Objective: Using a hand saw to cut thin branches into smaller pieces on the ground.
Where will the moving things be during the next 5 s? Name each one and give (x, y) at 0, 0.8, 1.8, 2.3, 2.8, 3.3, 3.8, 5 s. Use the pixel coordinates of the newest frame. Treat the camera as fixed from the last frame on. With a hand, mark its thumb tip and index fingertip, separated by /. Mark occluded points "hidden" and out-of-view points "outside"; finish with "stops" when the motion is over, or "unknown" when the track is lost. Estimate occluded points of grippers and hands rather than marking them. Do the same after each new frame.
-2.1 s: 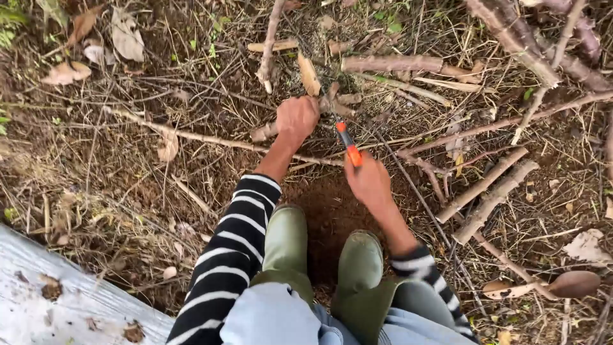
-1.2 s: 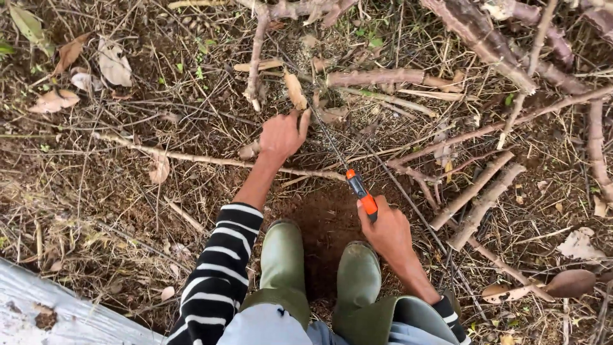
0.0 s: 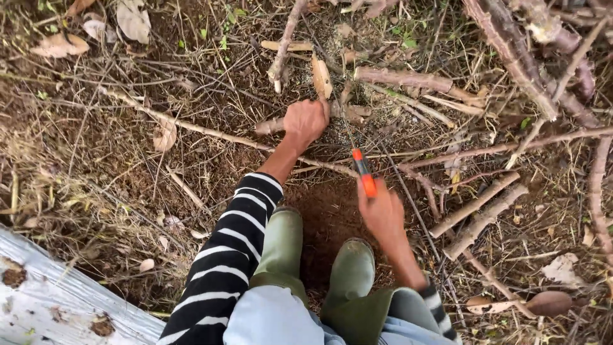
orange-handled pruning saw: (359, 161) (349, 145) (359, 164) (361, 173) (352, 165) stops
knobbly stem cutting with a flared end: (292, 121) (293, 123) (292, 119) (285, 123) (287, 140) (367, 178) (441, 209) (502, 224)
slim smooth stem cutting: (475, 204) (475, 204) (475, 204) (475, 204) (475, 204) (475, 204) (475, 204) (478, 221)
long knobbly stem cutting: (486, 221) (486, 221) (486, 221) (486, 221) (486, 221) (486, 221) (486, 221) (489, 239)
left hand: (322, 104)/(316, 124) (325, 109)/(314, 126) (323, 102)/(313, 115) (316, 99)/(307, 124) (322, 129)/(314, 130) (384, 156)/(376, 153) (451, 199)/(447, 191) (483, 237)/(478, 223)
right hand: (356, 187)/(367, 193) (348, 169)/(356, 174) (361, 192)/(367, 198) (362, 202)/(371, 208) (356, 193)/(374, 189) (356, 204)/(363, 194) (421, 230)/(427, 228) (481, 240)/(473, 246)

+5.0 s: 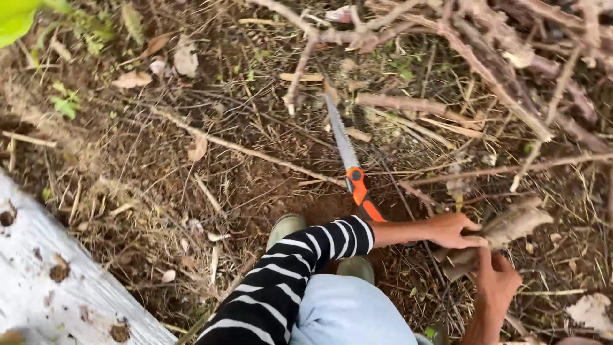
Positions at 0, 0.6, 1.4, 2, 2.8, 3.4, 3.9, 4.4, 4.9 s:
knobbly stem cutting with a flared end: (503, 233) (309, 151) (217, 167) (211, 165) stops
slim smooth stem cutting: (482, 233) (302, 151) (211, 171) (204, 171) stops
long knobbly stem cutting: (493, 251) (318, 155) (221, 157) stops
thick pinkish stem cutting: (400, 103) (400, 103) (400, 103) (400, 103) (394, 100) (385, 119) (253, 136) (233, 152) (230, 150)
left hand: (484, 247)/(484, 236) (298, 172)/(292, 157) (212, 180)/(204, 178) (238, 169)/(229, 159) (319, 164)/(319, 159) (299, 154)/(299, 151) (223, 163)/(225, 158) (216, 168)/(216, 165) (248, 155)/(250, 152)
right hand: (480, 248)/(473, 255) (299, 170)/(311, 163) (231, 171)/(232, 159) (268, 164)/(266, 155) (411, 118)/(414, 101) (390, 144)/(400, 135) (261, 158)/(268, 151) (254, 172)/(253, 165) (297, 163)/(300, 162)

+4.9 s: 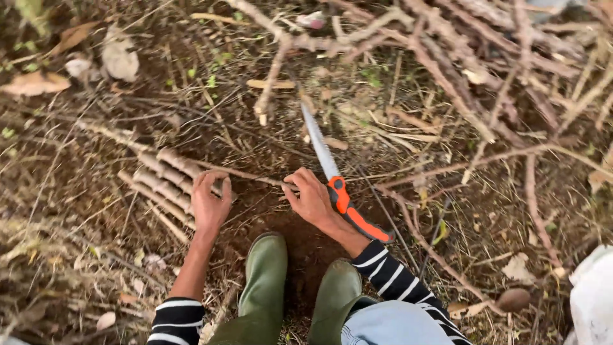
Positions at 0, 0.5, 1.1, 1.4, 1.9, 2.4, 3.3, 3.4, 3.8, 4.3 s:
orange-handled pruning saw: (337, 185) (336, 184) (365, 185) (376, 183) (392, 196) (384, 194) (376, 192) stops
forked grey branch: (284, 38) (284, 38) (284, 38) (283, 39) (306, 107) (316, 128) (288, 157) (287, 156) (282, 152) (287, 160)
left hand: (225, 181)/(227, 178) (298, 162)/(302, 159) (286, 96)/(273, 81) (271, 89)/(269, 87) (284, 153)/(284, 143) (310, 163)/(293, 145) (292, 189)/(275, 172) (287, 191)/(267, 183) (299, 179)/(270, 171) (284, 195)/(267, 183)
right hand: (284, 186)/(286, 183) (343, 201)/(353, 194) (361, 208)/(375, 201) (370, 202)/(386, 197) (381, 217)/(398, 213) (372, 216)/(393, 209) (363, 217)/(385, 203) (360, 211)/(380, 198) (362, 199)/(379, 190) (366, 188)/(384, 183)

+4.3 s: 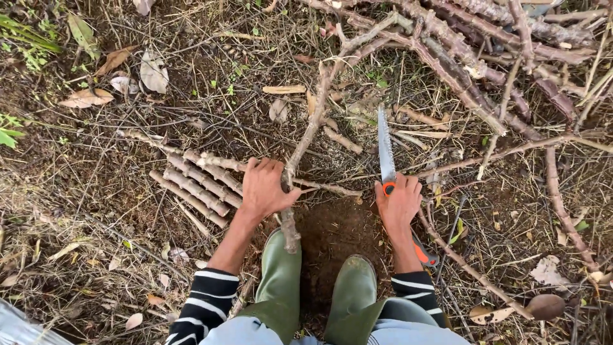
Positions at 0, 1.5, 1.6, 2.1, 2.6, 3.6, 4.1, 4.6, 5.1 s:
orange-handled pruning saw: (389, 187) (399, 188) (390, 182) (369, 172) (374, 166) (375, 176) (374, 157) (375, 179) (375, 155)
forked grey branch: (299, 153) (329, 153) (345, 151) (380, 143) (382, 134) (387, 140) (388, 141) (388, 140) (394, 140)
left hand: (297, 187)/(281, 177) (307, 163)/(306, 154) (328, 162)/(327, 153) (353, 147)/(357, 122) (364, 123)/(353, 128) (360, 124)/(357, 140) (363, 124)/(358, 144) (362, 123)/(356, 143) (377, 143)/(361, 137)
right hand: (378, 184)/(396, 178) (395, 222)/(406, 212) (388, 217)/(399, 208) (369, 200)/(372, 194) (369, 197)/(372, 190) (366, 198)/(368, 201) (366, 182)/(369, 184) (369, 205)/(371, 207) (365, 177)/(372, 177)

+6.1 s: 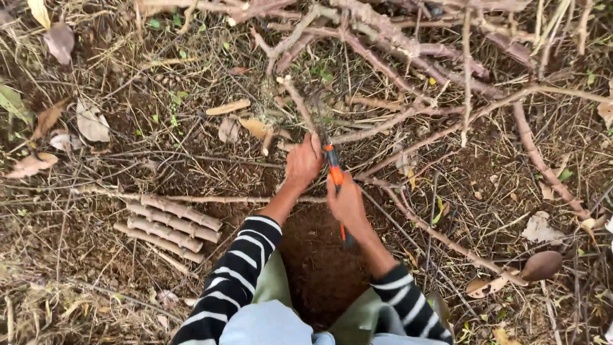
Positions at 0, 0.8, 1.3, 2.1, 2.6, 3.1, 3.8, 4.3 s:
orange-handled pruning saw: (330, 154) (331, 165) (330, 156) (329, 156) (332, 168) (341, 202) (328, 152) (331, 170)
right hand: (328, 179)/(332, 184) (327, 191)/(335, 192) (327, 181)/(333, 183) (327, 178)/(331, 181) (329, 194)/(332, 197) (338, 228)/(344, 232) (326, 176)/(331, 181) (328, 194)/(331, 198)

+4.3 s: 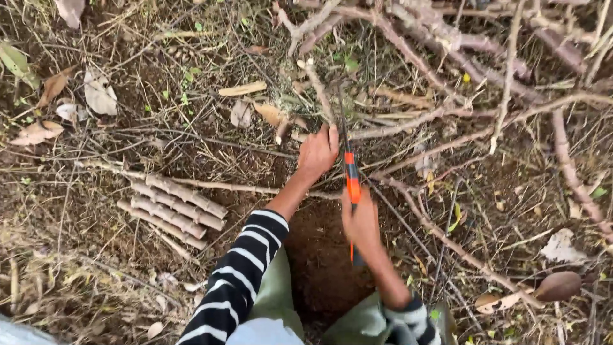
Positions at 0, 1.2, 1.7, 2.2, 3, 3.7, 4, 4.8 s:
orange-handled pruning saw: (351, 166) (349, 149) (352, 169) (358, 202) (354, 182) (348, 137) (351, 141) (356, 181)
right hand: (345, 192)/(347, 195) (346, 175)/(349, 180) (347, 196)/(351, 198) (353, 230)/(361, 226) (349, 209)/(352, 212) (344, 165)/(348, 169) (344, 169)/(350, 168) (363, 221)/(352, 232)

